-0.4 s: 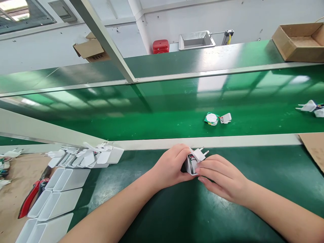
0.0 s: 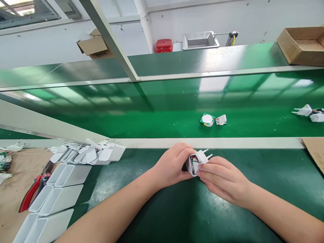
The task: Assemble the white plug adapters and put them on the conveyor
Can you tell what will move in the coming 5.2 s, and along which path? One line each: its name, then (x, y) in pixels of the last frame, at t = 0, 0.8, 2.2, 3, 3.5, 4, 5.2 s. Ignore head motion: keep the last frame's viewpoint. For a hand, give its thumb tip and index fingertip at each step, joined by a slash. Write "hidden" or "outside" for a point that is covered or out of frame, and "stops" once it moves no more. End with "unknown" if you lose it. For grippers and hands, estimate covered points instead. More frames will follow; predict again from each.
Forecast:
white plug adapter with casing: (196, 163) (196, 164) (196, 164) (195, 162) (195, 162) (196, 162) (196, 148)
left hand: (200, 172)/(197, 157) (200, 173)/(197, 157) (201, 175)/(198, 159) (199, 172)/(197, 160) (199, 173)/(197, 160) (201, 177)/(201, 157) (196, 160)/(202, 146)
right hand: (207, 178)/(198, 175) (208, 179)/(198, 176) (208, 178)/(196, 175) (207, 177)/(196, 173) (206, 177)/(196, 174) (206, 175)/(196, 167) (202, 162)/(192, 153)

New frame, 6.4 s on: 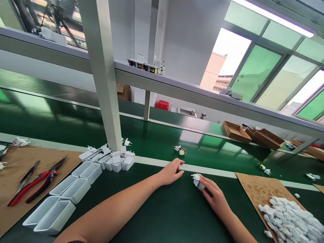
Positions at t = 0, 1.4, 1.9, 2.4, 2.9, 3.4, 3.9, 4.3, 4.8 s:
white plug adapter with casing: (198, 182) (187, 175) (192, 160) (192, 156) stops
white adapter casing shell: (55, 217) (55, 217) (55, 217) (55, 217) (55, 217) (55, 217) (55, 217) (55, 217) (78, 222)
left hand: (183, 172)/(185, 165) (180, 169)/(184, 167) (182, 168)/(184, 165) (183, 169)/(185, 167) (183, 169)/(185, 168) (182, 169)/(183, 167) (182, 173)/(186, 172) (135, 201)/(137, 201) (96, 217)/(88, 227)
right hand: (203, 189)/(199, 178) (190, 189)/(185, 179) (197, 166)/(195, 160) (196, 168)/(194, 161) (196, 167)/(195, 161) (194, 163)/(196, 156) (188, 163)/(193, 151) (190, 172)/(190, 165) (190, 172)/(190, 166)

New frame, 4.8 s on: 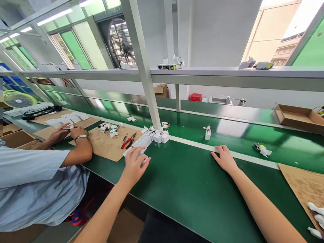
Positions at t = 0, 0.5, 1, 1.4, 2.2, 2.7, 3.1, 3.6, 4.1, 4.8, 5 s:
white adapter casing shell: (142, 159) (209, 145) (211, 147) (212, 147) (210, 149) (210, 149) (210, 149) (209, 148) (207, 144) (210, 148) (210, 148)
circuit board with white plug cap: (262, 150) (262, 150) (242, 139) (238, 141) (219, 133) (217, 133) (218, 134) (212, 137) (211, 136) (215, 130) (212, 133)
left hand: (149, 157)/(146, 161) (214, 149)/(212, 145) (214, 152)/(214, 145) (214, 152)/(214, 145) (211, 157)/(213, 148) (212, 157)/(213, 148) (212, 156)/(213, 148) (211, 156)/(211, 148) (211, 147)/(208, 143) (213, 154)/(214, 146) (213, 154)/(212, 146)
right hand: (213, 152)/(215, 148) (216, 151)/(217, 146) (235, 146)/(244, 141) (241, 146)/(243, 142) (227, 138)/(223, 135) (225, 136)/(224, 137) (225, 136)/(223, 135) (217, 142)/(217, 142) (213, 149)/(213, 141) (220, 139)/(217, 138) (217, 142)/(217, 140)

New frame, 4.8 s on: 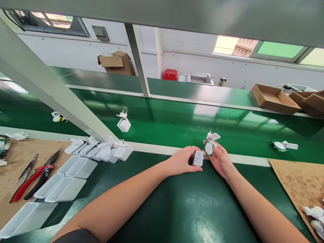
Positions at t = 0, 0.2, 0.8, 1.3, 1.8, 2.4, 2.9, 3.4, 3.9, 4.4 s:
circuit board with white plug cap: (210, 144) (206, 146) (207, 151) (204, 156) (203, 159) stops
left hand: (203, 172)/(203, 155) (202, 168)/(201, 155) (200, 166)/(199, 152) (193, 158)/(197, 149) (192, 159)/(198, 149) (193, 160)/(199, 151) (195, 162)/(200, 152) (196, 164)/(201, 153) (196, 166)/(200, 154) (198, 170)/(200, 156)
right hand: (212, 147)/(207, 142) (207, 150)/(206, 145) (208, 157)/(208, 145) (202, 165)/(204, 149) (200, 167)/(202, 150) stops

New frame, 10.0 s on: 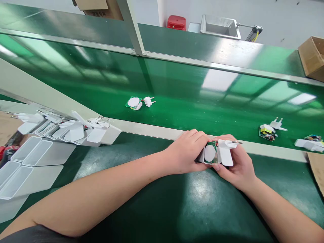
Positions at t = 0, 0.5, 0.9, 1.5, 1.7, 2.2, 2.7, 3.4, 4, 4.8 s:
circuit board with white plug cap: (217, 153) (218, 153) (217, 153) (218, 152) (217, 153) (217, 153) (217, 152) (218, 152) (218, 153) (224, 156)
left hand: (211, 165)/(215, 145) (211, 165)/(212, 148) (210, 165)/(213, 146) (212, 164)/(214, 146) (212, 164)/(214, 145) (210, 164)/(212, 146) (210, 164)/(212, 146) (210, 164)/(211, 147) (211, 167)/(214, 145) (204, 159)/(212, 147)
right hand: (212, 163)/(215, 145) (212, 163)/(215, 145) (212, 164)/(215, 145) (211, 163)/(214, 144) (211, 164)/(214, 144) (211, 163)/(214, 145) (211, 163)/(215, 145) (212, 163)/(215, 146) (211, 164)/(216, 146) (218, 167)/(226, 144)

